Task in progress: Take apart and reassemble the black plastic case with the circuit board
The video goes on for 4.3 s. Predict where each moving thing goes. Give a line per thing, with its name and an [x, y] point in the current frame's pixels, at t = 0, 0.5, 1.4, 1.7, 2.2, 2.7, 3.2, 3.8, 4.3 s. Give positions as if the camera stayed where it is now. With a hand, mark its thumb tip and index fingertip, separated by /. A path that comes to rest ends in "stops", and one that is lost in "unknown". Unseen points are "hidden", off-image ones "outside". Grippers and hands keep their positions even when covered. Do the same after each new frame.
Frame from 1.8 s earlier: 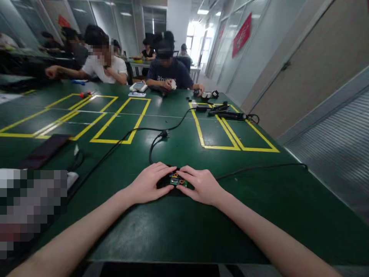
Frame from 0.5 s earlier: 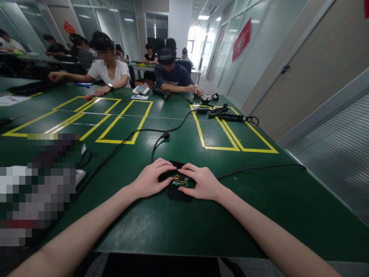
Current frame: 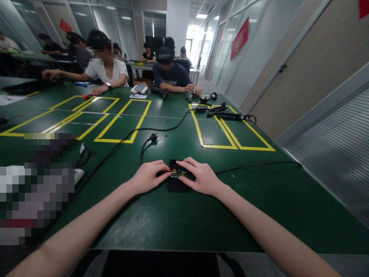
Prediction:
green circuit board with power cord: [178, 175] [178, 175] [178, 186] [178, 186] [178, 185] [178, 187] [178, 186] [179, 178] [179, 178]
left hand: [170, 173]/[169, 175] [169, 168]/[160, 177] [171, 177]/[159, 186] [170, 176]/[162, 185] [171, 173]/[166, 181] [170, 176]/[169, 181] [170, 176]/[168, 181] [175, 181]/[173, 165] [175, 184]/[173, 172]
right hand: [179, 177]/[175, 164] [191, 167]/[199, 176] [190, 178]/[201, 188] [193, 183]/[193, 187] [191, 178]/[190, 184] [191, 179]/[188, 184] [191, 179]/[184, 179] [192, 167]/[185, 161] [187, 169]/[185, 169]

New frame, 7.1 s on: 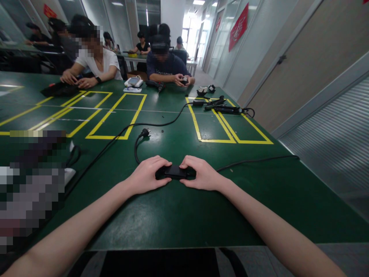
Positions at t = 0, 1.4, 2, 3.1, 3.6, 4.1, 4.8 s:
black plastic case base: [176, 176] [176, 174] [180, 174] [245, 141] [249, 143] [252, 144] [252, 143]
black plastic case lid: [176, 171] [176, 169] [180, 170] [245, 137] [250, 137] [255, 136] [254, 136]
left hand: [168, 178]/[170, 168] [173, 176]/[177, 162] [174, 177]/[181, 166] [173, 175]/[177, 172] stops
right hand: [182, 180]/[183, 173] [176, 177]/[175, 168] [179, 176]/[179, 171] [239, 138]/[246, 138] unknown

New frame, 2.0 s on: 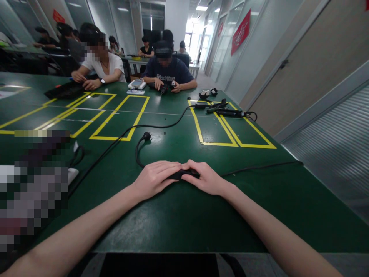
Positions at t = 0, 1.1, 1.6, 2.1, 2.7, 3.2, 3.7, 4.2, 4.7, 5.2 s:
green circuit board with power cord: hidden hidden hidden hidden [259, 143] [261, 145] [205, 162] [186, 187] [185, 184] [182, 183]
black plastic case base: [182, 177] [247, 145] [251, 146] [255, 148] [255, 146] [256, 148] [199, 166] [175, 192] stops
black plastic case lid: [182, 172] [247, 141] [253, 140] [258, 140] [256, 139] [257, 141] [198, 156] [180, 174] [177, 168] [175, 168]
left hand: [175, 179]/[183, 168] [175, 178]/[179, 175] [173, 177]/[180, 175] [173, 176]/[179, 175] [173, 177]/[180, 175] [173, 176]/[179, 176] [175, 178]/[181, 174] [180, 196]/[180, 179] [176, 197]/[180, 172] [171, 189]/[173, 174]
right hand: [181, 179]/[181, 174] [241, 141]/[249, 141] unknown

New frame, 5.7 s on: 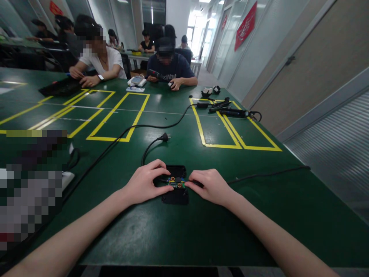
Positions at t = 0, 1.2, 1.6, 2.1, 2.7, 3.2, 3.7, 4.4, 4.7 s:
green circuit board with power cord: [176, 183] [177, 181] [176, 190] [175, 192] [177, 190] stops
left hand: [171, 187]/[170, 177] [164, 179]/[165, 180] [163, 184]/[162, 189] [162, 189]/[161, 193] [163, 187]/[164, 190] [163, 187]/[164, 192] [162, 188]/[162, 195] [164, 175]/[169, 169] [164, 176]/[169, 174]
right hand: [185, 183]/[191, 186] [188, 178]/[192, 184] [188, 186]/[191, 192] [186, 190]/[189, 194] [190, 183]/[191, 190] [189, 186]/[191, 191] [189, 187]/[193, 192] [190, 175]/[186, 170] [189, 178]/[187, 175]

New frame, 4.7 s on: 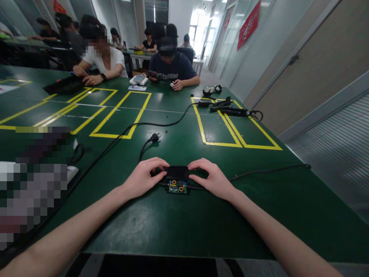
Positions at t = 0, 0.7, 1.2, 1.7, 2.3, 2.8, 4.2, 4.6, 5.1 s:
black plastic case base: [178, 189] [178, 189] [178, 189] [179, 191] [181, 186] [181, 185] [248, 132] [266, 134] [250, 147]
black plastic case lid: [178, 172] [179, 174] [179, 185] [179, 185] [181, 181] [181, 180] [245, 136] [270, 131] [250, 144]
left hand: [165, 172]/[169, 171] [166, 172]/[170, 168] [166, 169]/[171, 176] [171, 195]/[171, 183] [177, 190]/[172, 182] [177, 188]/[178, 176] [168, 174]/[177, 162] [173, 183]/[178, 183] [174, 184]/[178, 182]
right hand: [190, 175]/[187, 172] [189, 179]/[184, 171] [196, 181]/[189, 184] [186, 196]/[188, 187] [184, 188]/[187, 185] [184, 188]/[181, 180] [255, 130]/[245, 136] [264, 131]/[278, 140] [247, 148]/[253, 149]

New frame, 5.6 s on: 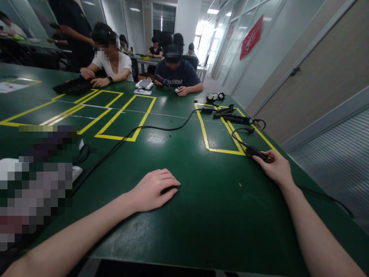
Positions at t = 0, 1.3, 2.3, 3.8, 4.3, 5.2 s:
green circuit board with power cord: hidden hidden [264, 157] [269, 155] [245, 165] [193, 188]
black plastic case base: [257, 155] [259, 155] [260, 159] [257, 155] [237, 168] [189, 198]
black plastic case lid: [257, 152] [261, 151] [263, 150] [262, 147] [239, 154] [191, 168]
right hand: [252, 156]/[260, 157] [260, 153]/[266, 150] [270, 155]/[268, 153] [259, 154]/[263, 151] unknown

